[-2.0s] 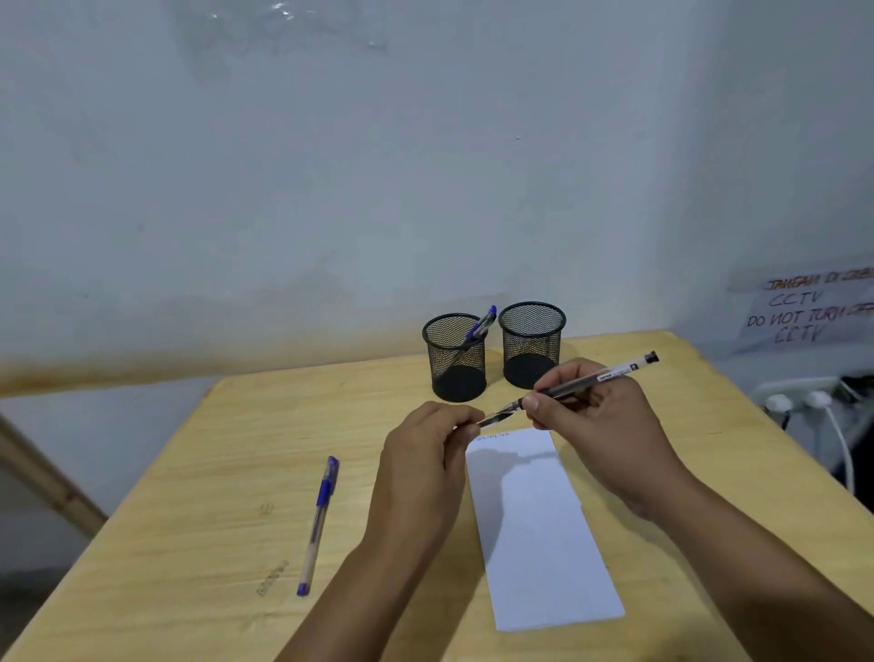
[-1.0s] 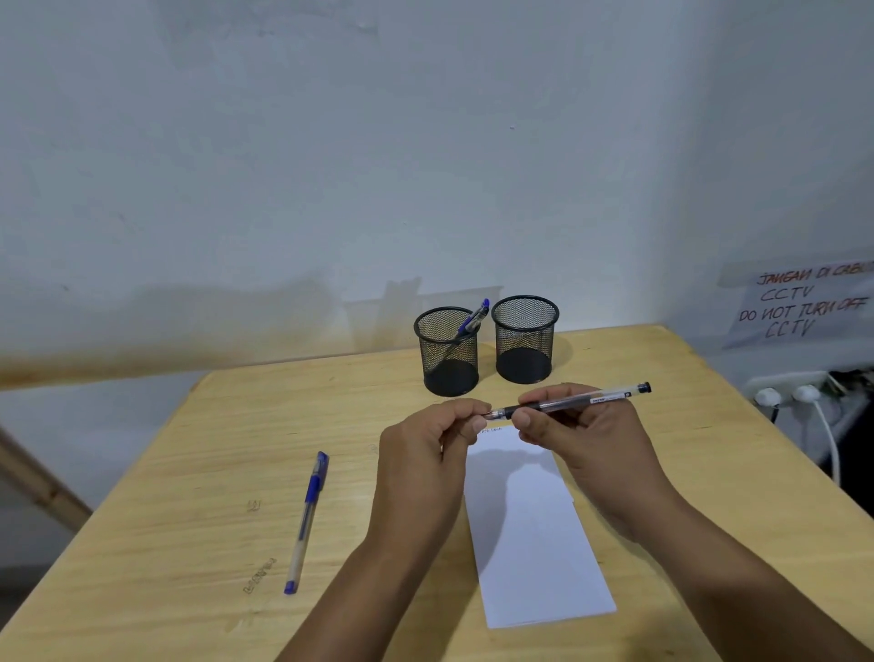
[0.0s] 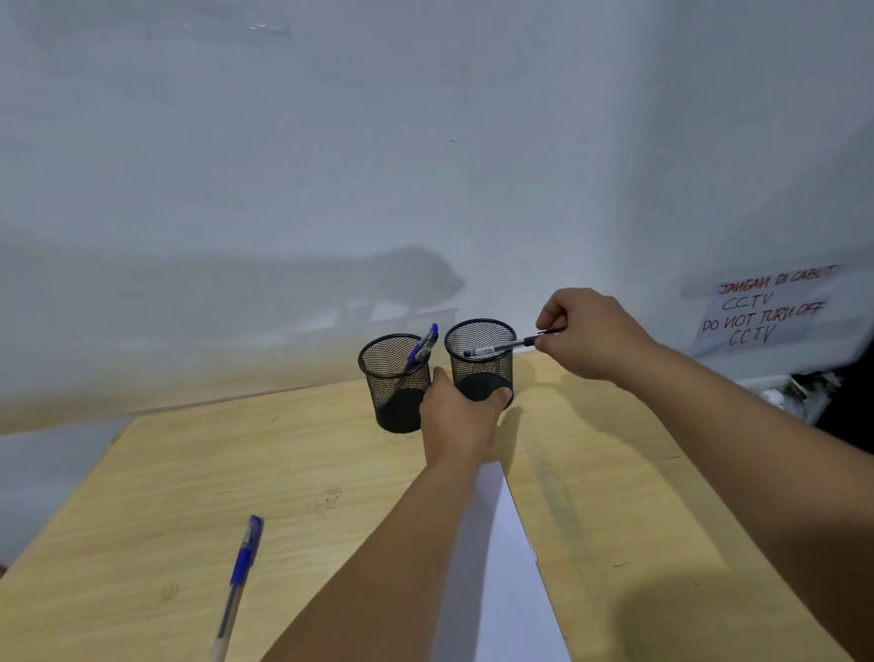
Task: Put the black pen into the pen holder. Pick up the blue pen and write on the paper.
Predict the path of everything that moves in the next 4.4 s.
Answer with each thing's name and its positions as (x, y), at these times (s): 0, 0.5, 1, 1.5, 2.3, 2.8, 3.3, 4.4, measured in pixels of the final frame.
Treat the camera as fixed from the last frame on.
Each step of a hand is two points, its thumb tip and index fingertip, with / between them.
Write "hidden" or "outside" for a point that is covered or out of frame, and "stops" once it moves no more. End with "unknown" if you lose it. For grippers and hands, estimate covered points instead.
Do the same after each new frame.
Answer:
black pen: (515, 344) (500, 351) (490, 359) stops
blue pen: (235, 594) (235, 594) (235, 594) (235, 617) (391, 549) (475, 538) (524, 500) (527, 470)
blue pen cap: (253, 532) (253, 532) (253, 532) (251, 544) (353, 543) (359, 515) (364, 490) (350, 494)
left hand: (512, 386)/(467, 386) (504, 382)/(476, 381) (392, 443)/(386, 415) (224, 555)/(265, 527) (339, 541)/(351, 528) (416, 527)/(433, 521) (361, 497)/(368, 485) (462, 555)/(416, 467)
right hand: (542, 336)/(537, 327) (502, 342)/(498, 316) (467, 414)/(463, 401) (198, 618)/(242, 601) (364, 556)/(356, 553) (430, 540)/(431, 545) (509, 505)/(483, 471) (478, 469)/(480, 433)

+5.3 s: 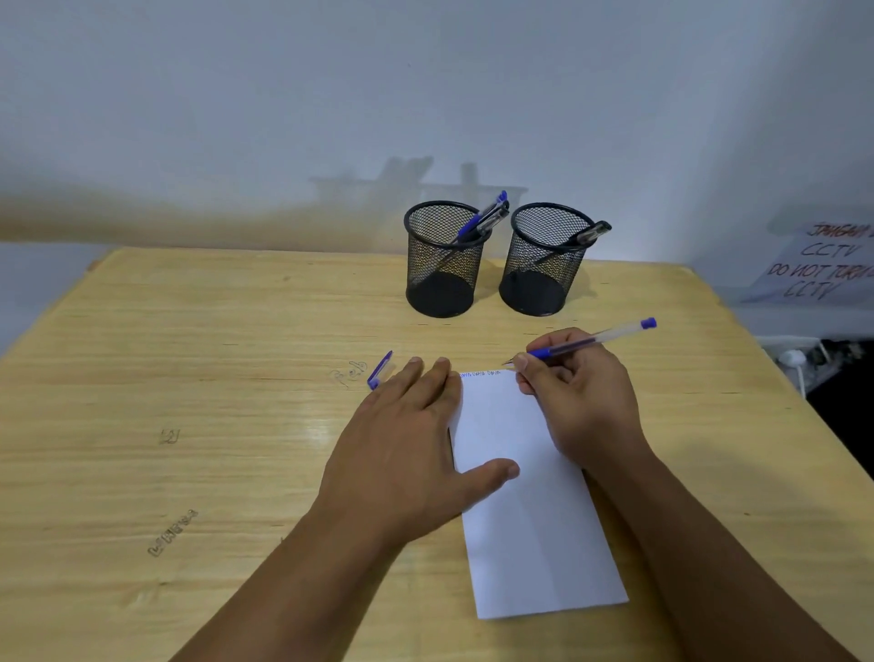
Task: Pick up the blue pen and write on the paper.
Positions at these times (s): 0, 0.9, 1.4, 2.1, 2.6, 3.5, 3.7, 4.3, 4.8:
blue pen: (584, 343) (579, 341) (586, 341) (583, 340) (586, 338) (588, 338) (590, 339) (599, 338) (624, 337)
left hand: (515, 456)/(459, 352) (515, 457)/(458, 351) (514, 456)/(458, 351) (515, 455)/(460, 351) (515, 456)/(458, 350) (515, 454)/(460, 349) (515, 455)/(460, 350) (513, 458)/(459, 352) (470, 410)/(433, 339)
right hand: (521, 354)/(528, 348) (517, 355)/(528, 357) (523, 353)/(534, 355) (520, 355)/(535, 359) (523, 353)/(539, 355) (525, 356)/(541, 357) (525, 352)/(541, 357) (533, 350)/(548, 356) (556, 339)/(558, 349)

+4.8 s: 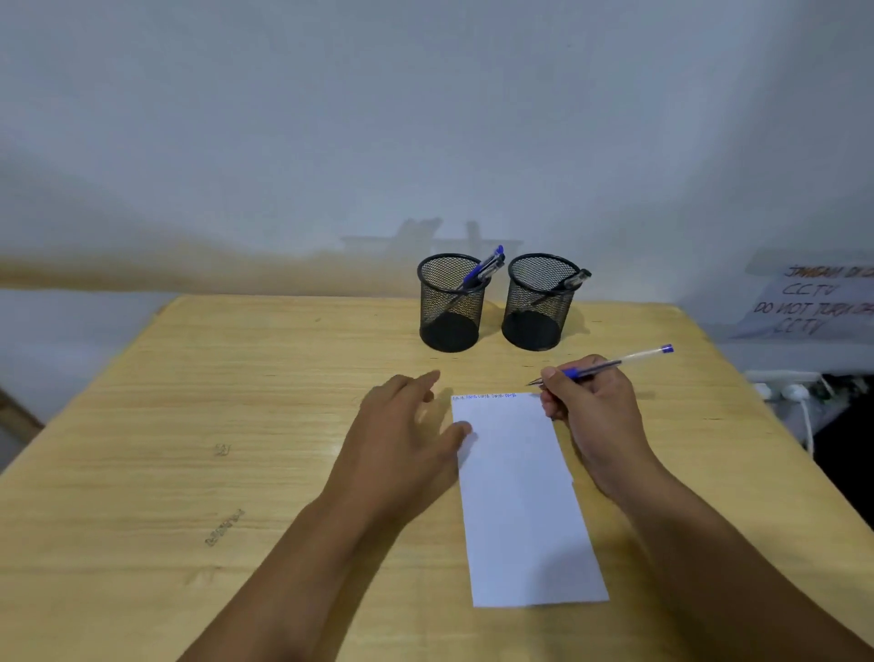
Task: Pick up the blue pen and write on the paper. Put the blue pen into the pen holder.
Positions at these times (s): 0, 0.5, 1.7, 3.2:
blue pen: (604, 366) (617, 375) (651, 353) (587, 268)
blue pen cap: (402, 390) (407, 387) (551, 355) (616, 233)
left hand: (472, 428)/(441, 369) (405, 395)/(403, 398) (530, 361)/(547, 345) (560, 315)/(525, 302)
right hand: (546, 369)/(549, 377) (555, 374)/(553, 373) (589, 356)/(592, 348) (597, 242)/(594, 233)

